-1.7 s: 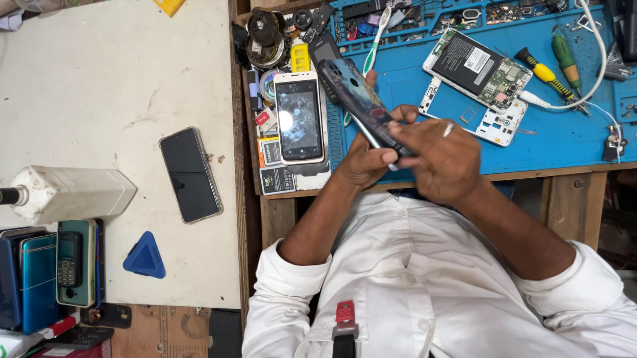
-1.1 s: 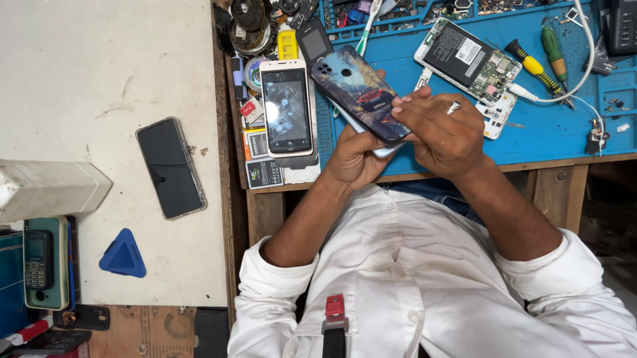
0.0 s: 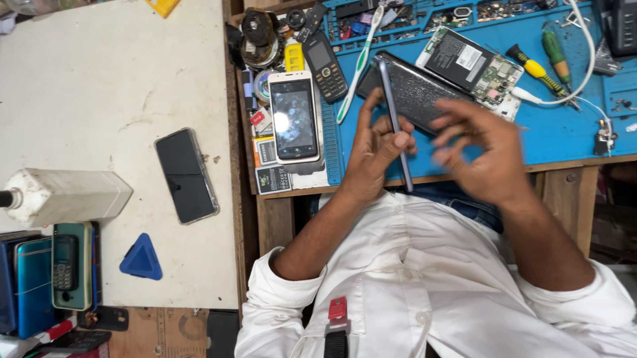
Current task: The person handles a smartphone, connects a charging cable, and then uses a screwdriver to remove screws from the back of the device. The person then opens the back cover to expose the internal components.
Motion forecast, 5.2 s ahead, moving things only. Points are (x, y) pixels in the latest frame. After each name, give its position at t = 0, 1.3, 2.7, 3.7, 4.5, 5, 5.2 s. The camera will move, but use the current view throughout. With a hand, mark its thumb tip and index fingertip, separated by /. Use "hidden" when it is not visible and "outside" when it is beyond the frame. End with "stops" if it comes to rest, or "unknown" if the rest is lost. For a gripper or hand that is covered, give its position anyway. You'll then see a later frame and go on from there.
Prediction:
light blue Redmi smartphone: (395, 123) (405, 135) (410, 145) (421, 195) (422, 200) (419, 192) (393, 162)
left hand: (401, 137)/(380, 91) (418, 157)/(395, 125) (409, 154)/(377, 120) (398, 163)/(444, 139) (416, 164)/(448, 141) (403, 154)/(435, 132) (347, 128)/(401, 108)
right hand: (432, 150)/(439, 100) (432, 190)/(414, 135) (443, 190)/(411, 152) (442, 167)/(455, 163) (438, 154)/(441, 157) (442, 155)/(444, 146) (435, 160)/(447, 132)

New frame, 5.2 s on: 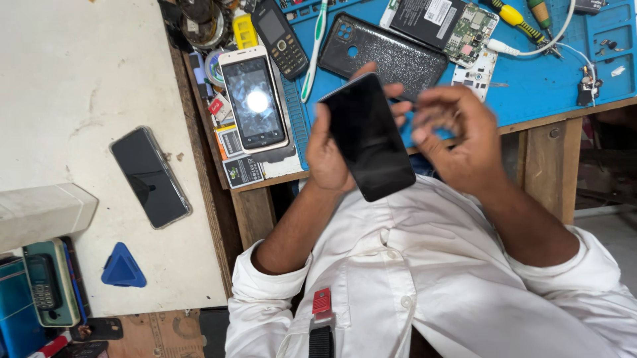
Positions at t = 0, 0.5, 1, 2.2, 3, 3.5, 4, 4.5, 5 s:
light blue Redmi smartphone: (367, 137) (346, 135) (314, 124) (200, 144) (455, 16) (463, 26) (465, 26) (458, 27) (335, 43)
black phone case with printed back: (386, 58) (386, 58) (386, 58) outside outside stops
white charging cable: (561, 34) (561, 34) (561, 34) (561, 34) outside outside outside outside outside
left hand: (311, 105)/(369, 74) (267, 116)/(356, 88) (219, 118)/(302, 68) (73, 163)/(134, 82) outside outside outside outside (223, 39)/outside
right hand: (412, 130)/(422, 97) (383, 168)/(382, 146) (441, 112)/(462, 73) outside (500, 45)/(510, 31) (491, 39)/(507, 29) (494, 33)/(510, 29) (516, 24)/(523, 27) unknown

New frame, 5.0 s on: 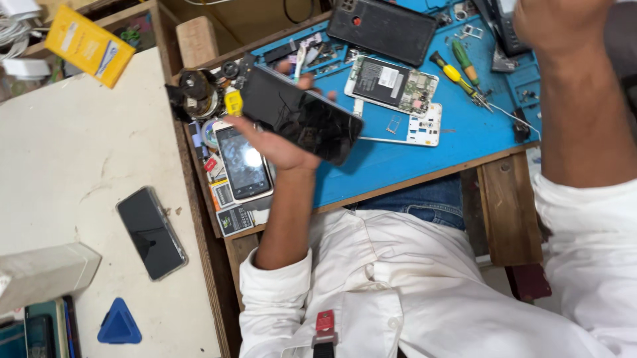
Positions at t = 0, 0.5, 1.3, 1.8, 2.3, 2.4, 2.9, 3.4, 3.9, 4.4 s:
light blue Redmi smartphone: (302, 115) (243, 123) (256, 123) (250, 123) (259, 123) (261, 122) (254, 111) (274, 109) (284, 108) (288, 105)
white charging cable: (408, 28) (330, 54) (354, 65) (366, 66) (375, 65) (374, 66) (354, 63) (341, 64) stops
left hand: (223, 119)/(275, 64) (174, 148)/(215, 82) (181, 146)/(226, 87) (179, 131)/(215, 86) (216, 116)/(222, 82) (217, 116)/(223, 82) (174, 121)/(234, 57) (198, 85)/(275, 51) (209, 84)/(302, 61) (224, 81)/(306, 55)

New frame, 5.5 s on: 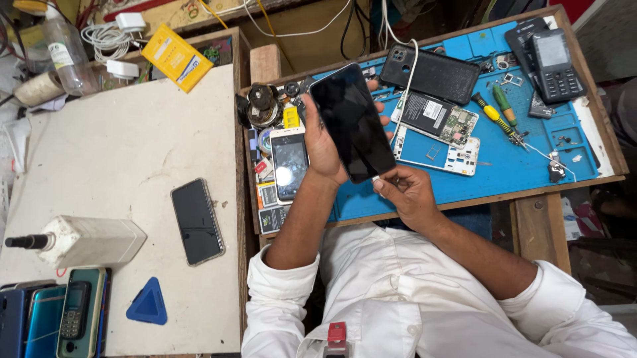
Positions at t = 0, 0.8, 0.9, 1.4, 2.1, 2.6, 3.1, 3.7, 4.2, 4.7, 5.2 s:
light blue Redmi smartphone: (352, 122) (355, 119) (360, 116) (347, 117) (341, 118) (341, 117) (346, 122) (333, 122) (335, 123) (312, 137) (336, 152)
white charging cable: (406, 95) (406, 93) (406, 91) (405, 91) (404, 94) (405, 93) (406, 94) (405, 97) (405, 95) (399, 130) (401, 140)
left hand: (298, 98)/(370, 84) (305, 101)/(377, 87) (310, 103)/(382, 86) (294, 115)/(364, 86) (288, 123)/(355, 84) (281, 124)/(364, 94) (290, 128)/(365, 96) (276, 133)/(348, 93) (284, 133)/(350, 97) (262, 148)/(328, 109) (283, 161)/(349, 128)
right hand: (377, 185)/(375, 185) (380, 180)/(380, 182) (381, 178)/(381, 180) (382, 180)/(386, 174) (381, 179)/(389, 180) (381, 182)/(389, 182) (384, 175)/(394, 166) (380, 170)/(388, 169) (379, 174)/(390, 177) (439, 160)/(457, 139) (447, 106)/(457, 78)

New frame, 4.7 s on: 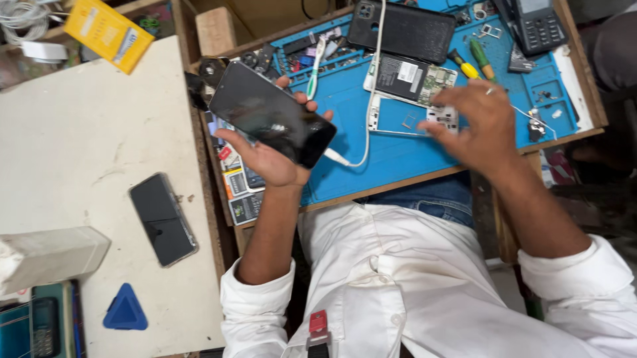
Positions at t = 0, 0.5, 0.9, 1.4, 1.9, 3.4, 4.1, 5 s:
light blue Redmi smartphone: (273, 115) (302, 129) (304, 129) (298, 131) (301, 131) stops
black phone case with printed back: (401, 31) (404, 31) (407, 28) (458, 31) (451, 31) (451, 31) (451, 31) hidden
white charging cable: (371, 99) (373, 110) (374, 108) (371, 113) (373, 110) (377, 111) (377, 114) (382, 115)
opened phone with exposed battery: (410, 80) (410, 80) (410, 80) (410, 80) (410, 80) (492, 41) (496, 27) (496, 27)
white phone midframe: (413, 115) (413, 115) (413, 115) (413, 115) (413, 115) (413, 115) (413, 115) (506, 42)
left hand: (215, 134)/(287, 80) (243, 145)/(315, 101) (247, 143)/(317, 101) (245, 143)/(312, 102) (248, 143)/(312, 102) (250, 141)/(314, 102) stops
right hand: (416, 128)/(433, 104) (421, 66)/(431, 33) (421, 61)/(429, 54) (494, 56)/(501, 55) (423, 109)/(434, 62) (487, 82)/(509, 53) (450, 119)/(459, 95) (492, 68)/(523, 30)

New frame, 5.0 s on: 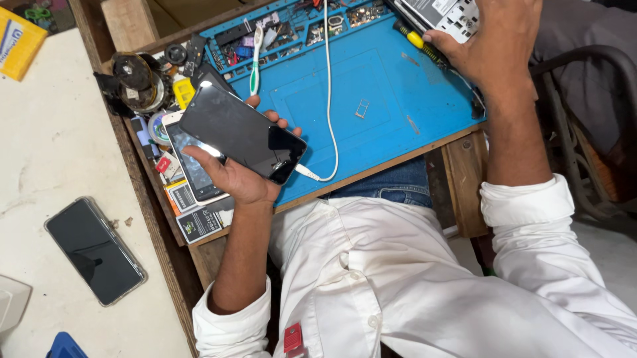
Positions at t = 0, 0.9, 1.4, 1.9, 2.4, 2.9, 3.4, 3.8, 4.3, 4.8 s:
light blue Redmi smartphone: (243, 132) (244, 135) (235, 130) (226, 129) (224, 125) (223, 129) (223, 131) (223, 132) (216, 134) (218, 134)
white charging cable: (328, 103) (325, 123) (339, 69) (330, 62) (328, 65) (336, 64) (337, 61) (335, 61) (339, 85) (337, 92)
white phone midframe: (450, 14) (429, 21) stops
left hand: (181, 155)/(252, 99) (188, 150)/(259, 101) (190, 156)/(237, 91) (171, 153)/(225, 86) (171, 149)/(237, 84) (170, 158)/(236, 89) (168, 168)/(226, 91) (169, 170)/(226, 93) (167, 166)/(210, 96) (165, 167)/(208, 96)
right hand: (435, 40)/outside (382, 129)/(393, 104) (301, 181)/(307, 160) (295, 176)/(304, 163) (291, 175)/(309, 171) (288, 172)/(300, 159) (290, 163)/(295, 156) (292, 162)/(300, 157) (293, 163)/(298, 149) (293, 161)/(297, 151)

